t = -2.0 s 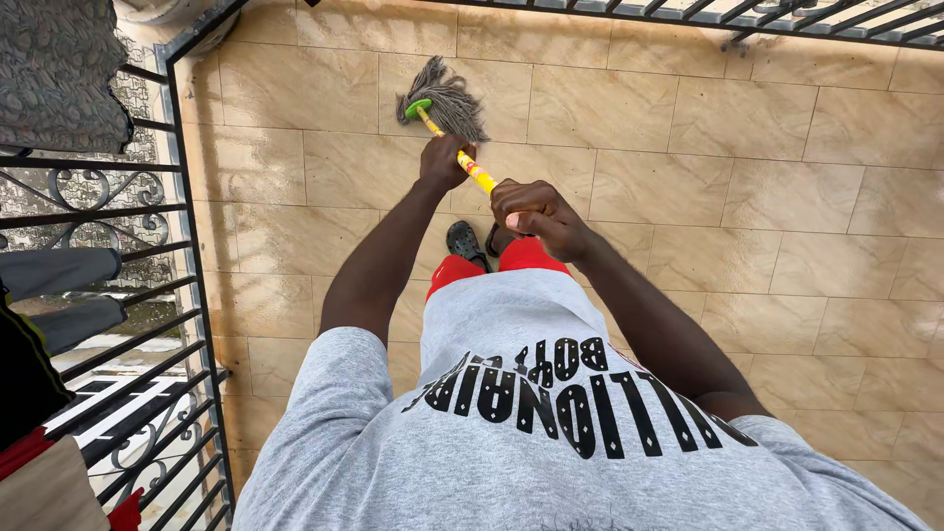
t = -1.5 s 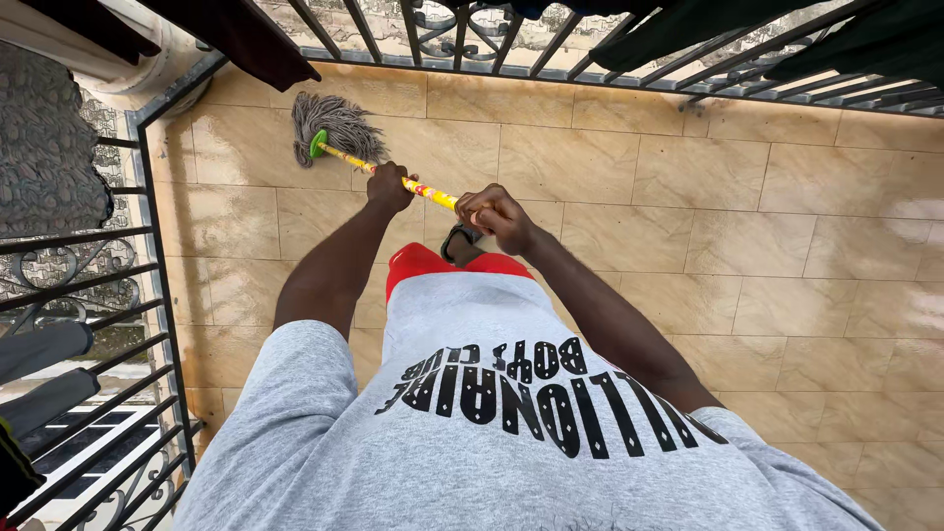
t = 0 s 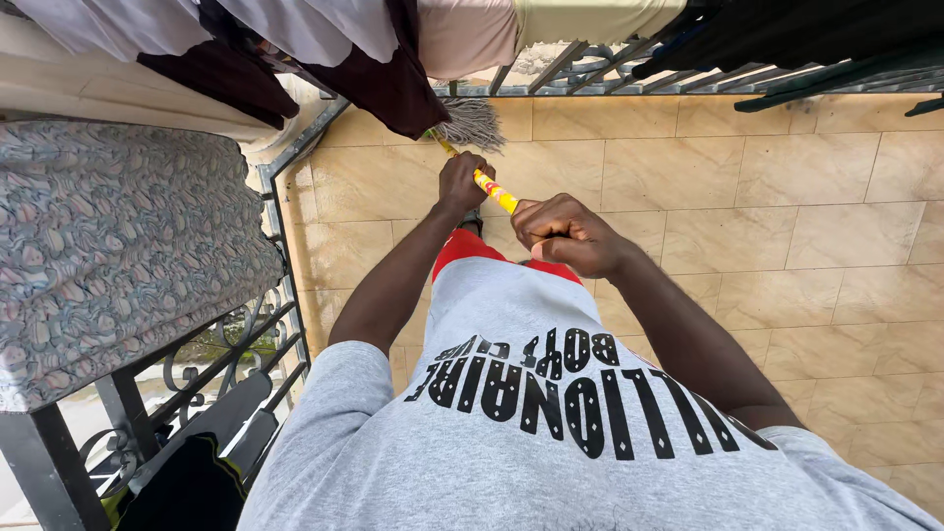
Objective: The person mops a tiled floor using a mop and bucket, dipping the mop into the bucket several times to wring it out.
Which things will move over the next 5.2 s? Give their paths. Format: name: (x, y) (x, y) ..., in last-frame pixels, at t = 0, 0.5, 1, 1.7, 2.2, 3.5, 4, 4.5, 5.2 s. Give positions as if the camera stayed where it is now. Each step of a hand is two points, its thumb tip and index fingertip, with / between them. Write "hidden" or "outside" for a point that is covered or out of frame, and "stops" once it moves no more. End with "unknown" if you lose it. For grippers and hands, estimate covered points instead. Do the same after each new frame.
string mop with yellow handle: (453, 150) (415, 246) (526, 329) (304, 332) (222, 379) (432, 454) (286, 446) (251, 507) (321, 522)
left hand: (494, 175)/(485, 179) (481, 248)/(475, 239) (563, 335)/(562, 320) (380, 315)/(376, 310) (323, 332)/(318, 338) (492, 421)/(489, 413) (361, 406)/(353, 404) (338, 439)/(329, 438) (418, 468)/(405, 464)
right hand: (540, 255)/(560, 243) (554, 354)/(572, 354) (576, 475)/(588, 496) (318, 509)/(345, 494) (283, 507)/(299, 491) outside outside outside outside

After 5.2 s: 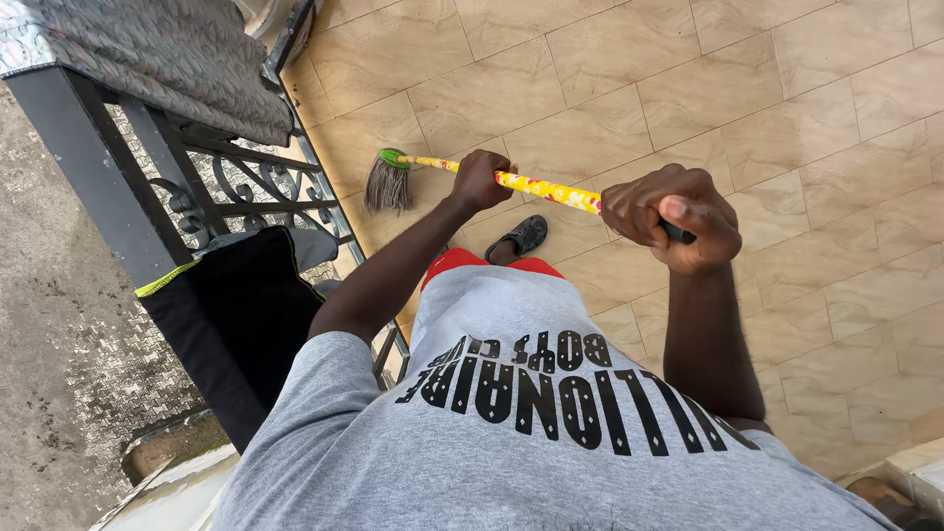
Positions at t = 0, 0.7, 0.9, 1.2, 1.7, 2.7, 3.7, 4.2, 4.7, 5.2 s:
string mop with yellow handle: (428, 162) (667, 86) (662, 87) (685, 22) outside outside outside outside outside outside
left hand: (520, 182)/(503, 184) (682, 149)/(657, 150) (684, 133)/(651, 149) (688, 90)/(658, 99) outside outside outside outside outside outside
right hand: (674, 212)/(674, 240) (787, 112)/(766, 142) (851, 89)/(827, 119) (818, 20)/(801, 51) outside outside outside outside outside outside

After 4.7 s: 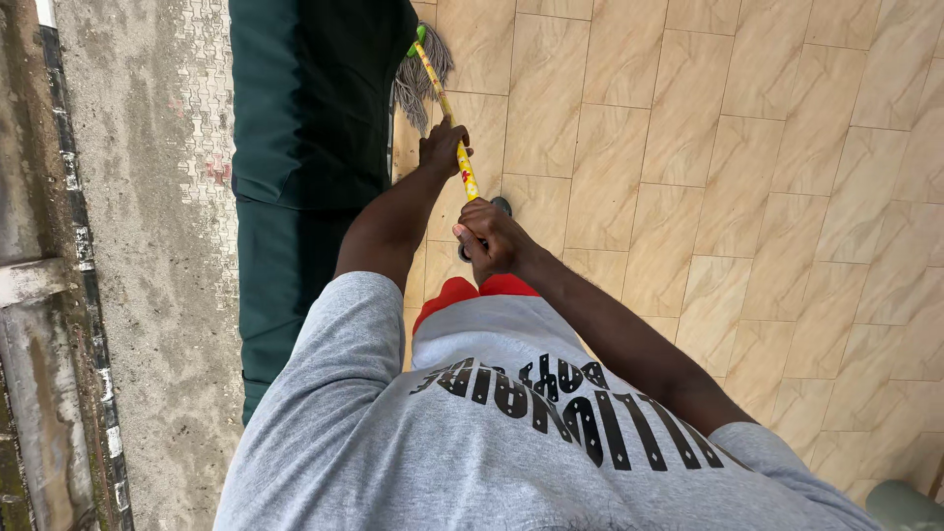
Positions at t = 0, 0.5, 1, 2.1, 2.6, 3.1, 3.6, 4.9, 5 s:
string mop with yellow handle: (437, 86) (521, 57) outside outside outside outside outside outside outside
left hand: (468, 155)/(462, 149) (552, 130)/(535, 125) outside outside outside outside outside outside outside
right hand: (456, 236)/(477, 251) (572, 32)/(591, 82) outside outside outside outside outside outside outside

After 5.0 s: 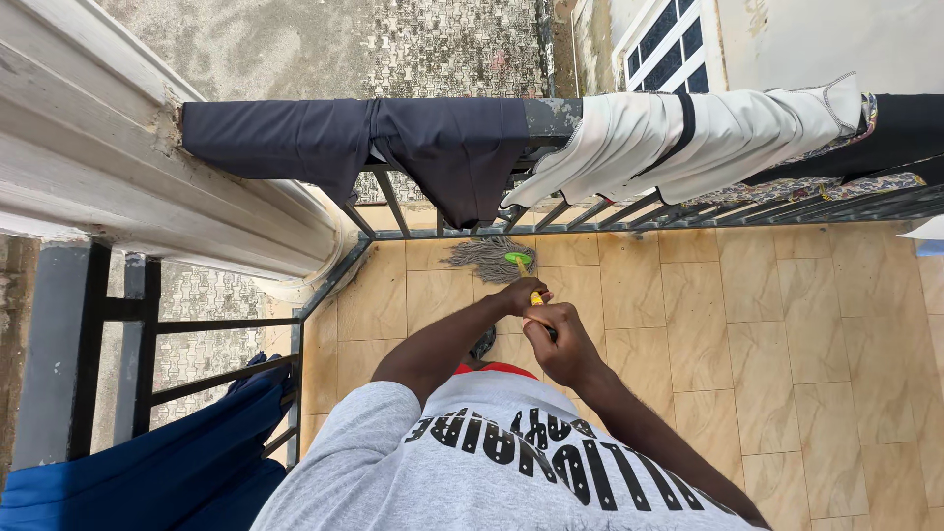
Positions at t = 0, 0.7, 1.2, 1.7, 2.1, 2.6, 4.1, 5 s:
string mop with yellow handle: (522, 270) (378, 395) (414, 464) (640, 434) (670, 492) outside outside outside
left hand: (556, 297)/(547, 297) (445, 384)/(433, 386) (478, 428)/(468, 440) (654, 449)/(642, 445) (688, 497)/(674, 487) outside outside outside
right hand: (524, 324)/(538, 339) outside/(441, 519) outside outside outside outside outside outside

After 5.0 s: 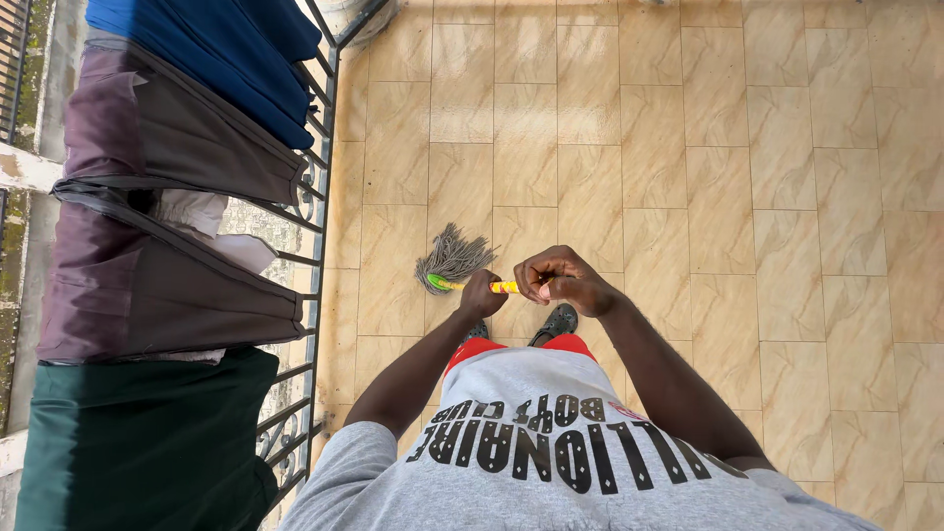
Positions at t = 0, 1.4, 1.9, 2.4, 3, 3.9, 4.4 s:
string mop with yellow handle: (456, 286) (627, 326) (423, 312) (378, 363) (606, 354) (623, 167) (608, 73)
left hand: (508, 290)/(502, 285) (667, 355)/(652, 351) (485, 321)/(476, 327) (456, 341)/(452, 352) (648, 360)/(629, 368) (646, 247)/(624, 238) (620, 143)/(607, 147)
right hand: (547, 295)/(555, 295) (813, 405)/(781, 425) (498, 406)/(504, 423) (491, 394)/(521, 416) (714, 411)/(745, 450) (630, 244)/(656, 263) (608, 164)/(614, 138)

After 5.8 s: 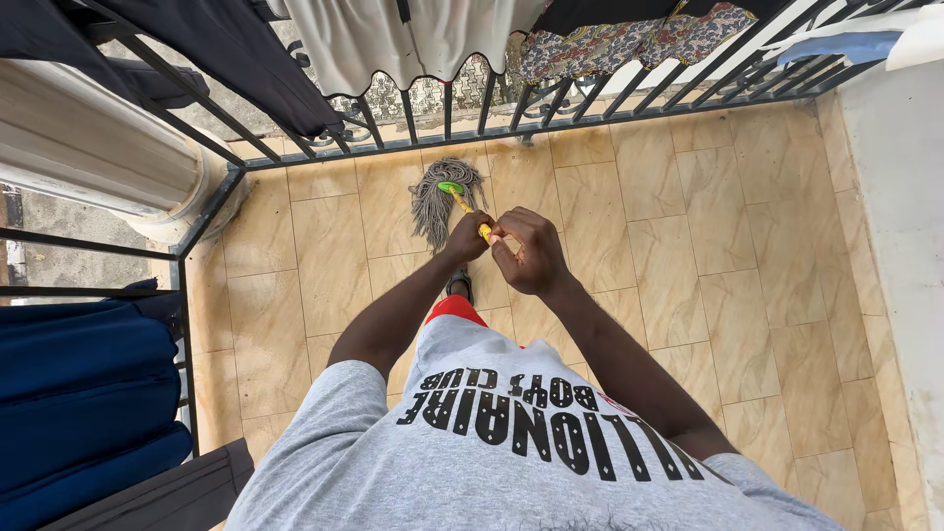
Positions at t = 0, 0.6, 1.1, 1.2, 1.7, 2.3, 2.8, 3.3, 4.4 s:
string mop with yellow handle: (463, 204) (431, 118) (484, 86) (509, 72) (586, 73) (475, 104) (410, 157) (574, 108) (662, 131)
left hand: (497, 238)/(494, 230) (461, 186)/(452, 191) (513, 151)/(502, 158) (535, 143)/(525, 149) (602, 154)/(594, 150) (508, 177)/(499, 177) (465, 198)/(455, 208) (598, 182)/(591, 179) (655, 187)/(636, 197)
right hand: (495, 240)/(500, 239) (459, 178)/(494, 164) (569, 105)/(601, 106) (593, 98)/(626, 98) (642, 36)/(675, 65) (515, 70)/(543, 77) (516, 116)/(539, 113) (751, 83)/(766, 83) (788, 124)/(793, 133)

